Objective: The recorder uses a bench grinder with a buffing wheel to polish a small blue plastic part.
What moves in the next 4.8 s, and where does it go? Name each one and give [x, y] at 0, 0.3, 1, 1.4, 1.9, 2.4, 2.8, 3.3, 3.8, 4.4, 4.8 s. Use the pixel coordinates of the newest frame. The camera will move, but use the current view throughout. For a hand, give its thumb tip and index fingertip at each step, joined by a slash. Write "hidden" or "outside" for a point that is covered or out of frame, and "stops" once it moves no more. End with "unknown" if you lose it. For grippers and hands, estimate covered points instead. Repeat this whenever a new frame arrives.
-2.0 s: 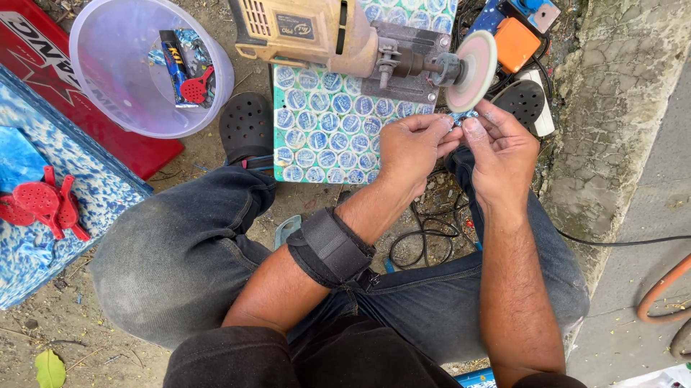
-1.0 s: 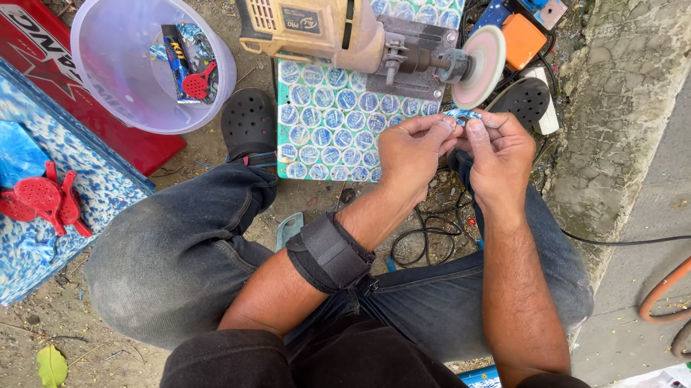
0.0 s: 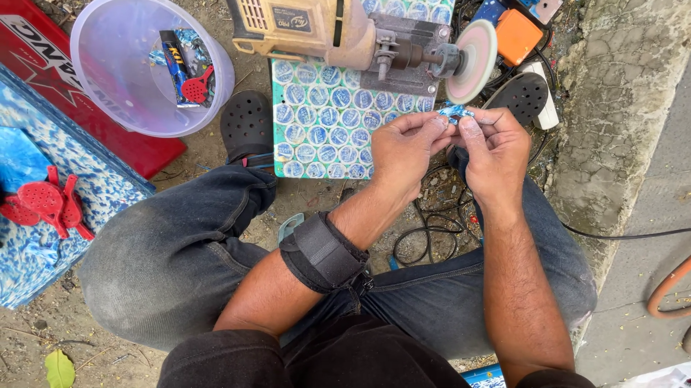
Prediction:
small blue and white marbled plastic part: [455, 112] [449, 113] [452, 111] [446, 112] [449, 117] [469, 132] [461, 137] [468, 110] [462, 111] stops
left hand: [439, 120]/[441, 115] [435, 121]/[437, 118] [438, 118]/[439, 117] [435, 121]/[435, 122] [441, 129]/[432, 117] [456, 138]/[452, 134] [449, 130]/[446, 126] [451, 118]/[452, 127] [446, 114]/[444, 119] stops
right hand: [466, 120]/[466, 114] [460, 122]/[461, 116] [460, 119]/[463, 115] [457, 120]/[459, 117] [464, 125]/[465, 121] [490, 135]/[486, 127] [484, 138]/[480, 127] [466, 128]/[482, 94] [464, 121]/[475, 96] [462, 121]/[466, 99] [464, 122]/[472, 102]

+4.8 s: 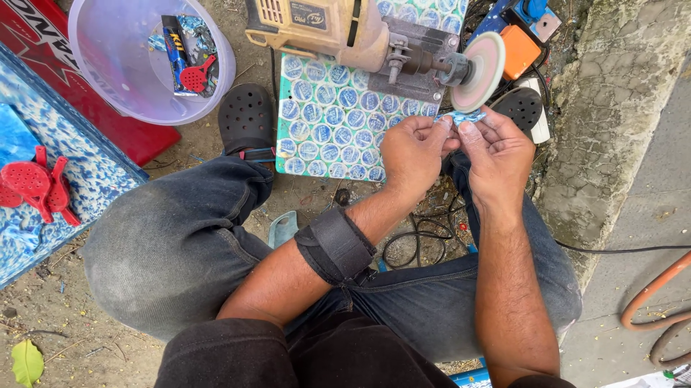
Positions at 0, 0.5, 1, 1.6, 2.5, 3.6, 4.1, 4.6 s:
small blue and white marbled plastic part: [464, 116] [466, 128] [465, 123] [455, 125] [458, 123] [450, 120] [451, 123] [458, 123]
left hand: [447, 119]/[445, 124] [452, 135]/[446, 119] [451, 128]/[447, 117] [444, 126]/[438, 112] [447, 124]/[440, 110] [438, 122]/[434, 109] [439, 123]/[434, 110] [446, 127]/[438, 117]
right hand: [466, 126]/[475, 106] [475, 132]/[487, 117] [473, 129]/[486, 112] [464, 132]/[474, 118] [467, 131]/[476, 116] [458, 129]/[473, 112] [458, 131]/[471, 117] [468, 125]/[478, 111]

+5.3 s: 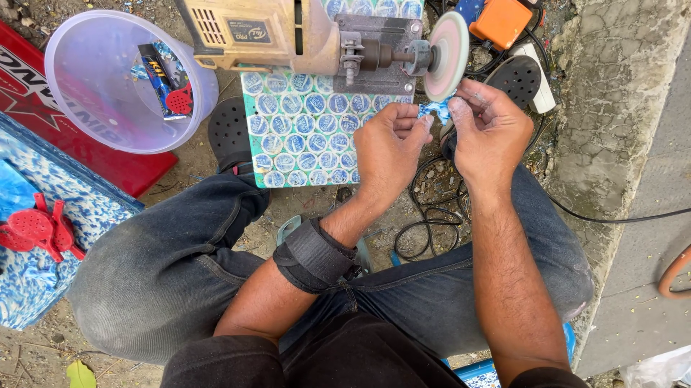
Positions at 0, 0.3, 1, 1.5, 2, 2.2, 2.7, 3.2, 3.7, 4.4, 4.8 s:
small blue and white marbled plastic part: [436, 110] [440, 108] [440, 107] [434, 110] [442, 116] [440, 115] [437, 113] [442, 114] [450, 116] [425, 104] [427, 118]
left hand: [429, 117]/[418, 111] [429, 116]/[421, 107] [425, 114]/[420, 101] [421, 111]/[416, 95] [421, 119]/[424, 102] [421, 118]/[422, 101] [422, 115]/[416, 102] [427, 118]/[418, 113] [436, 124]/[426, 106] [412, 98]/[408, 82] [413, 114]/[406, 105]
right hand: [453, 101]/[461, 83] [457, 103]/[468, 86] [456, 106]/[468, 91] [444, 117]/[458, 100] [447, 125]/[458, 110] [447, 125]/[457, 111] [447, 120]/[459, 96] [438, 132]/[461, 88] [452, 125]/[439, 120] [425, 113]/[420, 109] [430, 122]/[428, 117]

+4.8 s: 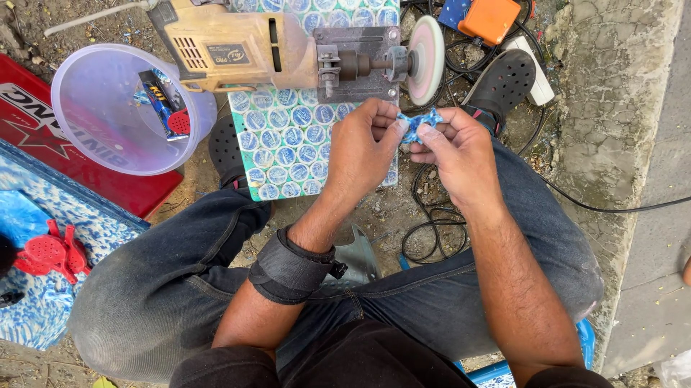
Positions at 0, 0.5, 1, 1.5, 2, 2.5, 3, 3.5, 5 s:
small blue and white marbled plastic part: [419, 123] [416, 127] [411, 126] [404, 123] [408, 129] [417, 126] [413, 120] [421, 121] [421, 127]
right hand: [423, 126]/[421, 121] [419, 132]/[417, 121] [415, 131]/[412, 120] [409, 128]/[405, 116] [412, 136]/[411, 118] [422, 133]/[420, 115] [424, 126]/[438, 100] [429, 129]/[447, 104] [424, 138]/[436, 122]

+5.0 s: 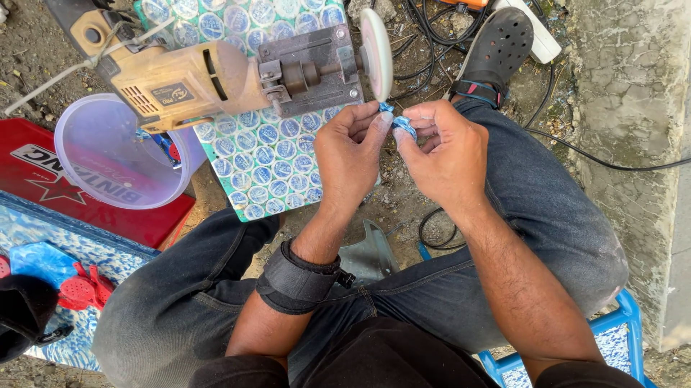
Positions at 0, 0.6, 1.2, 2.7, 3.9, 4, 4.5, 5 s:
small blue and white marbled plastic part: [398, 121] [399, 116] [396, 120] [413, 134] [420, 121] stops
left hand: [386, 117]/[379, 107] [390, 115]/[375, 112] [388, 164]/[382, 150] unknown
right hand: [402, 132]/[410, 113] [399, 136]/[399, 119] [400, 135]/[400, 118] [417, 154]/[432, 126] [429, 130]/[432, 116] [430, 127]/[430, 113] [431, 121]/[435, 104] [430, 122]/[432, 107]

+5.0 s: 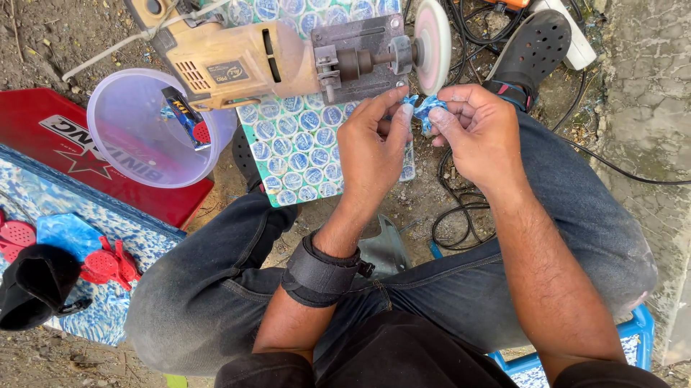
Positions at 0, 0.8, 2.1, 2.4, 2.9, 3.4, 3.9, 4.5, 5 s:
small blue and white marbled plastic part: [424, 109] [430, 110] [421, 113] [417, 112] [429, 122] [429, 125] [433, 122] [426, 122] [424, 121]
left hand: [406, 110]/[404, 91] [413, 127]/[411, 125] [405, 126]/[399, 119] [413, 120]/[407, 97] [426, 118]/[416, 108] [423, 128]/[414, 121] [433, 126]/[425, 118] [426, 126]/[418, 118] [421, 121]/[415, 114]
right hand: [434, 114]/[436, 99] [439, 107]/[452, 82] [435, 113]/[451, 87] [426, 116]/[441, 88] [439, 110]/[442, 101] [437, 119]/[436, 107] [441, 122]/[436, 102] [434, 126]/[427, 105] [433, 124]/[430, 100]

